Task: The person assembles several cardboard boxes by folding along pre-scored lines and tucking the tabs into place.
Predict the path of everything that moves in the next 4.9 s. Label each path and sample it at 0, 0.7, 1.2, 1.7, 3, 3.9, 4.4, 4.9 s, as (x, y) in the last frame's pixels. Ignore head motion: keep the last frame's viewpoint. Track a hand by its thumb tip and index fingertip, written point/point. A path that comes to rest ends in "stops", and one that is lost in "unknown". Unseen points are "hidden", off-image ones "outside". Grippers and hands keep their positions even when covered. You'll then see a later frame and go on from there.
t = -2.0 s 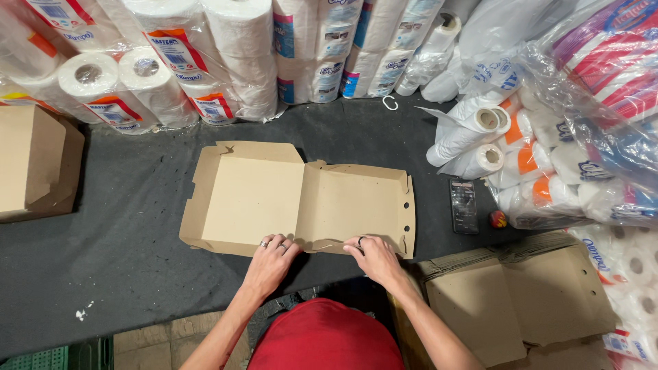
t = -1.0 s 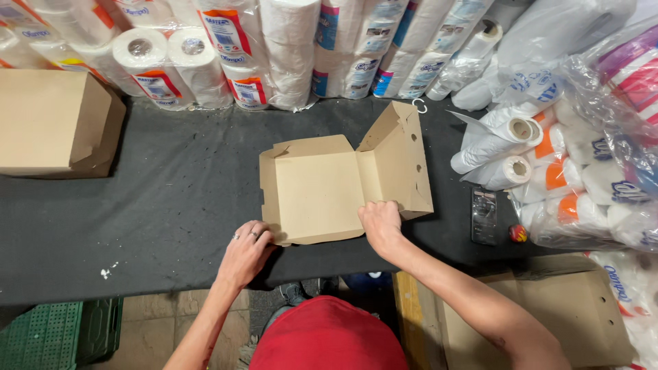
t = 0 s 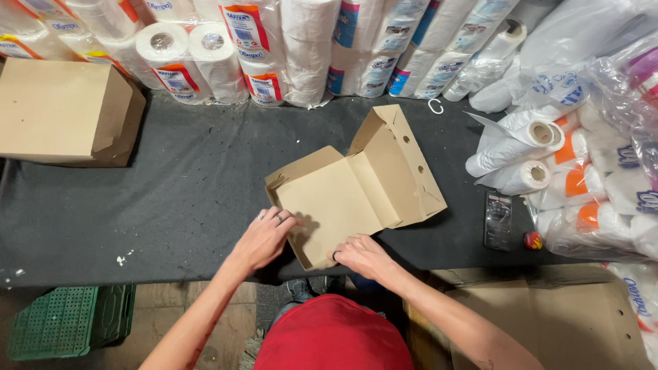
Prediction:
brown cardboard box: (355, 190) (359, 175) (357, 172) (357, 168) (351, 174) (342, 163) (342, 142) (340, 143)
left hand: (288, 230)/(296, 228) (362, 233)/(355, 228) (365, 231)/(360, 227) (348, 225)/(348, 218) (307, 213)/(312, 207) (288, 271)/(311, 255) (347, 240)/(348, 226) (271, 223)/(272, 215)
right hand: (349, 260)/(346, 261) (382, 273)/(389, 243) (409, 268)/(416, 257) (396, 255)/(400, 258) (333, 218)/(332, 218) (378, 194)/(392, 175) (362, 254)/(361, 222) (346, 236)/(345, 225)

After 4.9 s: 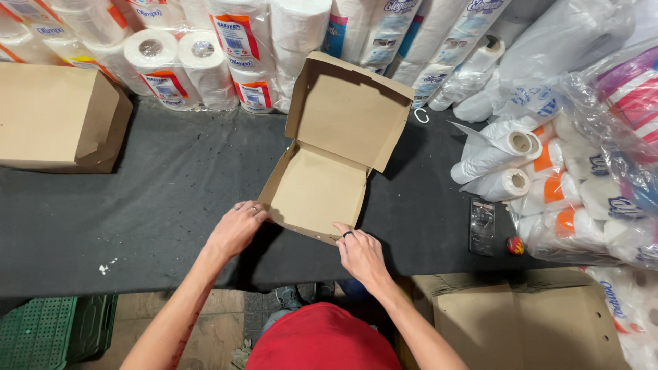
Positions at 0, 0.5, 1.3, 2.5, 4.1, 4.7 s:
brown cardboard box: (331, 150) (329, 151) (329, 153) (309, 203) hidden hidden
brown cardboard box: (522, 329) (522, 329) (522, 329) (522, 329) (524, 330) (543, 331)
left hand: (262, 229)/(263, 221) (256, 227)/(260, 224) (277, 238)/(283, 234) (274, 231)/(261, 217) unknown
right hand: (337, 242)/(336, 231) (347, 245)/(349, 242) (364, 189)/(370, 166) (349, 234)/(358, 219) (433, 333)/(444, 327) (469, 355)/(469, 364)

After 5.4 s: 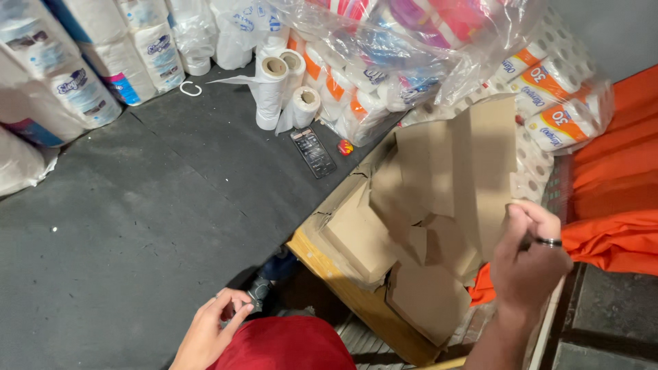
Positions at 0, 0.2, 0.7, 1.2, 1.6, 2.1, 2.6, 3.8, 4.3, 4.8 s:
brown cardboard box: (452, 185) (364, 186) (63, 242) (108, 234) (103, 235) (94, 234) (146, 203) (145, 225) (132, 202) (121, 210)
left hand: (247, 306)/(247, 308) (265, 312)/(254, 286) (155, 305)/(159, 313) (164, 304)/(165, 308) (173, 268)/(172, 270) (175, 246)/(171, 244) (152, 300)/(143, 287) (119, 304)/(125, 296) (193, 266)/(179, 262) (225, 246)/(217, 246)
right hand: (517, 209)/(513, 203) (380, 239)/(388, 213) (85, 369)/(115, 337) (216, 239)/(206, 233) (209, 223)/(207, 220) (197, 239)/(201, 239) (229, 204)/(229, 213) (224, 267)/(224, 269) (236, 225)/(227, 214) (273, 252)/(267, 240)

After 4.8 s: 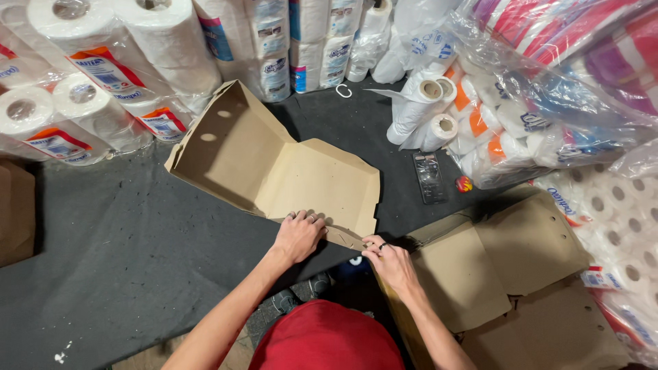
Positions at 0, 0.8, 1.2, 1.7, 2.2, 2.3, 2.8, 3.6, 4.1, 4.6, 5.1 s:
brown cardboard box: (280, 170) (270, 178) (266, 178) (283, 190) (279, 187) (279, 187) (280, 192) (275, 178) (266, 161) stops
left hand: (325, 231)/(318, 229) (329, 231)/(323, 231) (312, 243)/(310, 229) (267, 239)/(265, 239) (261, 238)/(260, 233) (260, 239)/(260, 235) (259, 244)/(259, 242) (238, 299)/(256, 276) (304, 250)/(311, 237) (254, 268)/(256, 261) (221, 261)/(225, 255)
right hand: (364, 254)/(363, 242) (366, 245)/(360, 245) (353, 235)/(351, 225) (318, 236)/(320, 233) (288, 232)/(293, 232) (290, 233)/(294, 232) (278, 238)/(282, 237) (308, 206)/(319, 194) (323, 244)/(320, 219) (306, 250)/(312, 250) (305, 252)/(305, 247)

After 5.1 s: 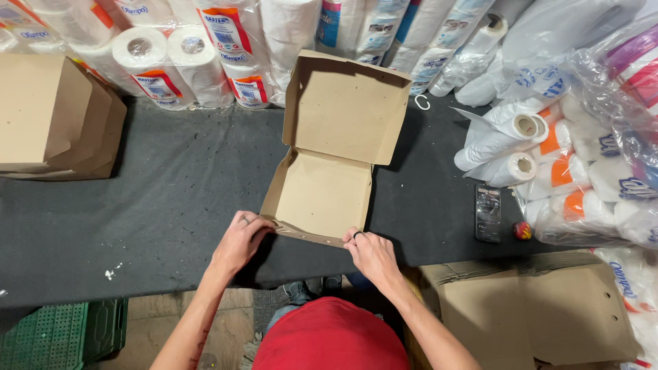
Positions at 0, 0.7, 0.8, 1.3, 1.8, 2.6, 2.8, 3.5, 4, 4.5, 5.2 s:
brown cardboard box: (333, 152) (334, 154) (334, 157) (335, 198) (328, 205) outside outside (41, 88) stops
brown cardboard box: (533, 319) (533, 319) (533, 319) (533, 319) (533, 319) (533, 319) (533, 319) (533, 319) (575, 317) outside (364, 169)
left hand: (266, 232)/(271, 228) (280, 243)/(288, 241) (281, 249)/(291, 247) (262, 219)/(271, 215) (293, 230)/(284, 221) (26, 208)/(37, 208) outside (51, 175)/(49, 177) (347, 277)/(346, 275) (354, 275)/(350, 278) (336, 256)/(318, 231)
right hand: (346, 248)/(348, 244) (371, 207)/(375, 188) (381, 185)/(383, 164) (396, 217)/(390, 196) (362, 235)/(371, 221) (304, 266)/(310, 227) (332, 258)/(343, 224) (419, 314)/(437, 309) (459, 338)/(458, 336) outside (283, 213)/(291, 171)

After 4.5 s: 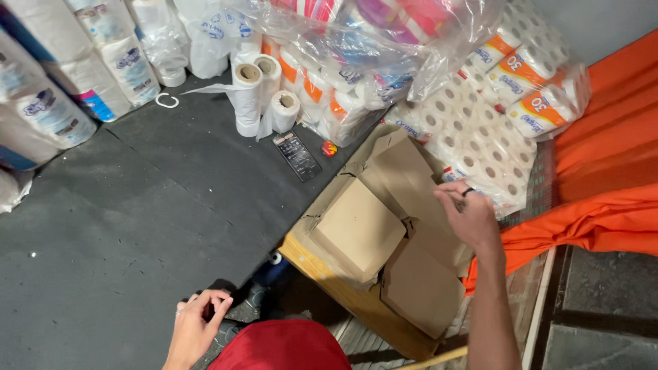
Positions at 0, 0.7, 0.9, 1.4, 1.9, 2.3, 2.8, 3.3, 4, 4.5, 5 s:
brown cardboard box: (416, 195) (32, 264) (62, 274) (38, 285) (56, 281) (57, 277) (71, 264) (98, 238) (82, 241) (74, 265) (61, 241)
left hand: (229, 301)/(230, 305) (195, 304)/(162, 297) (145, 312)/(129, 313) (156, 304)/(149, 289) (160, 291)/(164, 288) (173, 276)/(177, 277) (177, 273)/(177, 275) (161, 307)/(142, 291) (129, 320)/(126, 320) (102, 333)/(103, 328) (195, 282)/(181, 278)
right hand: (439, 196)/(437, 194) (40, 355)/(4, 305) (104, 354)/(81, 335) (212, 262)/(209, 259) (212, 253)/(210, 252) (200, 262)/(194, 255) (200, 261)/(205, 259) (219, 231)/(222, 236) (168, 282)/(177, 281) (219, 279)/(222, 282) (213, 274)/(211, 251)

